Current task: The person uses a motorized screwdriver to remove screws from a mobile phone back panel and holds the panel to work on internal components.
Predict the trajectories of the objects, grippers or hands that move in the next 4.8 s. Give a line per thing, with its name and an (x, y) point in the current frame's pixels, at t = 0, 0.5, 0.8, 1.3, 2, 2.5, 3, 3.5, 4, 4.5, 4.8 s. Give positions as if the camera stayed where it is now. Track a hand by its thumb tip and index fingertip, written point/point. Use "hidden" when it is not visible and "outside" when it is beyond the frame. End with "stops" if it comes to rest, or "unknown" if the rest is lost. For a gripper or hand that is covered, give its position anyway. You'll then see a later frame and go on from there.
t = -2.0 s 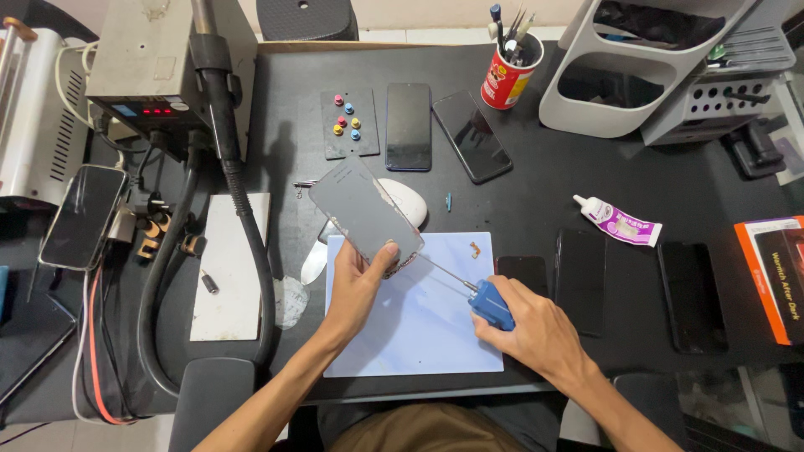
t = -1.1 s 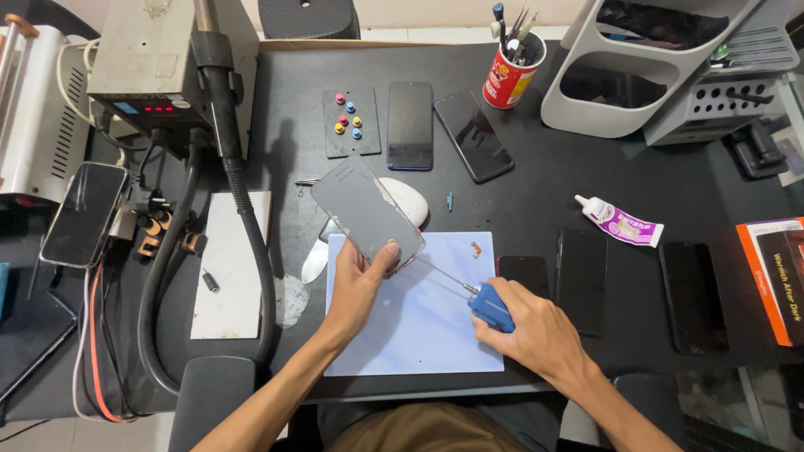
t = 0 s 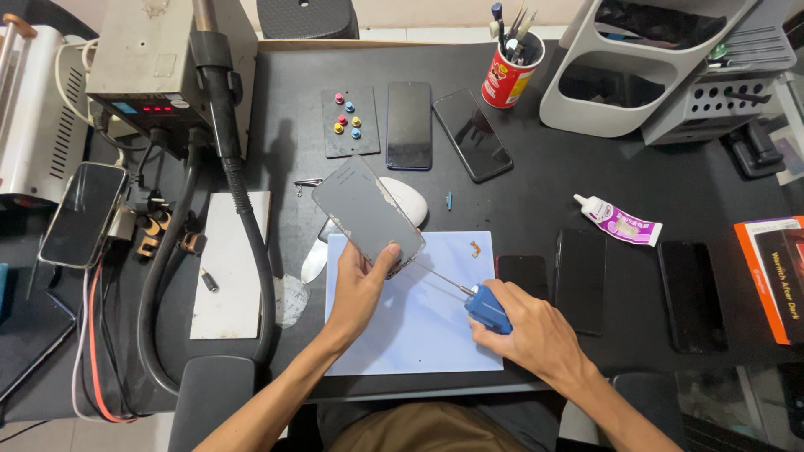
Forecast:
blue motorized screwdriver: (487, 309) (487, 308) (486, 310) (486, 311) (486, 310) (480, 315) (478, 315) (480, 315) (475, 319) stops
right hand: (475, 324)/(489, 291) (475, 323)/(488, 288) (474, 326)/(486, 291) (474, 326)/(488, 296) (473, 326)/(485, 291) (469, 333)/(482, 299) (469, 332)/(481, 301) (469, 334)/(482, 302) (464, 338)/(473, 302) stops

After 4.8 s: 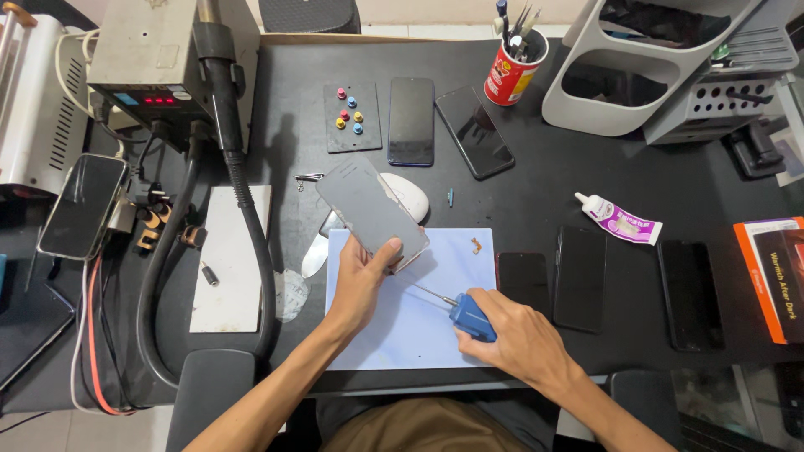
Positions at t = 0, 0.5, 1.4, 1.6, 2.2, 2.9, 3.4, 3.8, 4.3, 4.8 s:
gray phone back panel: (372, 213) (372, 216) (375, 215) (373, 214) (377, 217) (372, 210) (373, 212) (379, 218) (404, 231) (411, 235)
blue motorized screwdriver: (471, 316) (468, 318) (468, 319) (476, 315) (474, 315) (482, 311) (485, 305) (486, 306) (492, 295) (498, 290)
left hand: (397, 241)/(399, 222) (396, 241)/(397, 220) (399, 241)/(401, 221) (397, 241)/(398, 220) (400, 243)/(402, 223) (396, 237)/(398, 222) (398, 240)/(399, 226) (379, 230)/(401, 220) (401, 248)/(417, 241) (408, 251)/(423, 247)
right hand: (462, 337)/(473, 299) (460, 337)/(469, 301) (460, 338)/(468, 304) (466, 333)/(473, 298) (464, 334)/(473, 298) (471, 328)/(481, 290) (473, 318)/(487, 283) (473, 319)/(486, 286) (477, 309)/(489, 280) (482, 303)/(497, 278)

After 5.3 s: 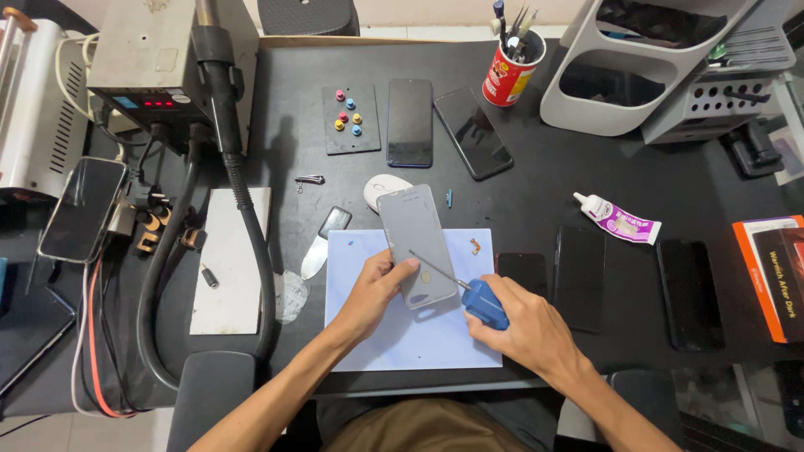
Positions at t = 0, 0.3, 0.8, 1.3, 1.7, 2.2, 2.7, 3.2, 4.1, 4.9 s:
gray phone back panel: (417, 246) (415, 244) (418, 247) (417, 248) (418, 245) (437, 261) (440, 269) stops
blue motorized screwdriver: (484, 304) (485, 305) (483, 305) (480, 310) (479, 314) (502, 291) (505, 304) (510, 299) (548, 303) (524, 289)
left hand: (414, 263)/(427, 261) (406, 271)/(418, 266) (413, 277)/(426, 264) (415, 282)/(427, 264) (411, 284)/(426, 260) (421, 282)/(430, 249) (435, 287)/(434, 273) (436, 291)/(428, 282) (480, 368)/(470, 362) (460, 315)/(446, 305)
right hand: (471, 319)/(483, 283) (473, 320)/(484, 286) (471, 320)/(482, 284) (468, 327)/(480, 292) (469, 331)/(479, 299) (487, 306)/(499, 270) (499, 323)/(499, 281) (502, 320)/(503, 276) (521, 295)/(559, 268) (498, 301)/(527, 266)

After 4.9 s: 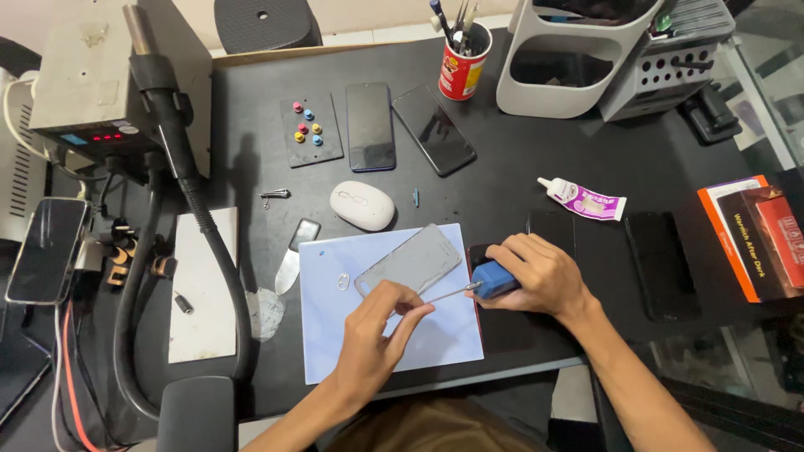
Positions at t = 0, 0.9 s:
blue motorized screwdriver: (494, 279) (555, 241)
left hand: (430, 312)/(415, 303) (460, 359)/(448, 354)
right hand: (471, 293)/(494, 255) (522, 241)/(557, 221)

